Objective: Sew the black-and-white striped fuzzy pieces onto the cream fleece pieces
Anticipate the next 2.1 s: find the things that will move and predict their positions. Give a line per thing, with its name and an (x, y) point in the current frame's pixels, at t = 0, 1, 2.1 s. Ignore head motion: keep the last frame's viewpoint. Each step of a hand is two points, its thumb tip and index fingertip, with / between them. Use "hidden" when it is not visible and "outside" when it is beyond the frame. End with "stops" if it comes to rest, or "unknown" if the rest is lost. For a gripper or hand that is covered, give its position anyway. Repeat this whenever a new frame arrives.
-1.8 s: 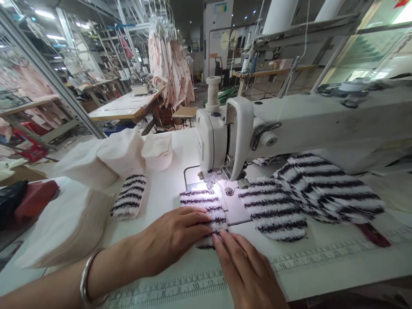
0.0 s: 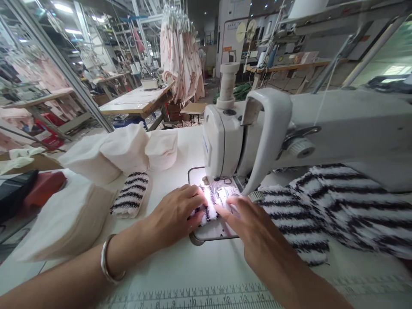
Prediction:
striped fuzzy piece with fleece backing: (201, 208) (210, 208) (202, 190)
left hand: (203, 211)/(208, 208) (207, 219)/(212, 212) (211, 217)/(219, 217)
right hand: (247, 222)/(215, 207) (238, 221)/(213, 210) (240, 234)/(222, 217)

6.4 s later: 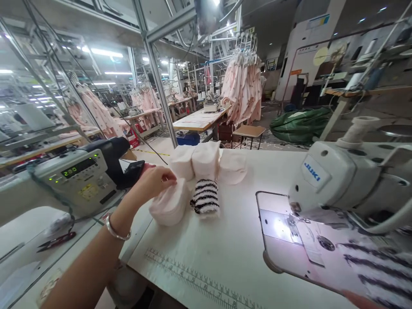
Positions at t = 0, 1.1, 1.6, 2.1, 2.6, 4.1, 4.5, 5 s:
cream fleece piece: (167, 194) (285, 263) (308, 284) hidden hidden hidden hidden hidden
black-and-white striped fuzzy piece: (383, 275) (383, 275) outside outside (276, 273) (274, 289) (278, 285) (281, 290)
left hand: (178, 180)/(177, 181) (284, 248)/(279, 242) (297, 246)/(294, 238) (376, 305)/(369, 287) (274, 251)/(272, 243) (285, 241)/(275, 244) (284, 240)/(275, 241) (284, 242)/(281, 228)

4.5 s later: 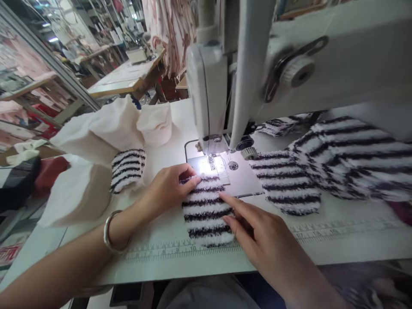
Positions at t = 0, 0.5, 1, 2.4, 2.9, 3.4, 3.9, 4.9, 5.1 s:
black-and-white striped fuzzy piece: (206, 210) (206, 214) (206, 193) (198, 165) (196, 167) (196, 169) (195, 173) (202, 173) (203, 172)
left hand: (200, 178)/(196, 181) (197, 181)/(196, 169) (198, 191)/(212, 173) (195, 184)/(209, 180) (200, 175)/(208, 171) (195, 177)/(204, 178) (193, 177)/(203, 177) (212, 194)/(213, 185) (207, 189)/(209, 192)
right hand: (231, 213)/(218, 193) (230, 220)/(222, 193) (229, 196)/(211, 178) (227, 205)/(206, 187) (243, 177)/(213, 172) (233, 192)/(210, 176) (237, 191)/(208, 173) (275, 210)/(233, 185) (277, 216)/(237, 190)

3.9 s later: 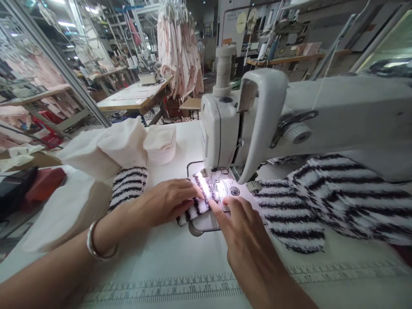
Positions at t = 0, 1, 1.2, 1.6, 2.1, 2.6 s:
black-and-white striped fuzzy piece: (197, 199) (204, 199) (205, 198) (205, 196) (205, 196) (198, 178)
left hand: (195, 203)/(205, 203) (214, 223)/(215, 214) (209, 218)/(211, 221) (204, 220)/(209, 221) (210, 231)/(221, 224) (208, 205)/(219, 199)
right hand: (239, 222)/(210, 200) (279, 246)/(235, 214) (281, 253)/(239, 220) (262, 253)/(226, 217) (253, 251)/(222, 217) (234, 212)/(214, 198)

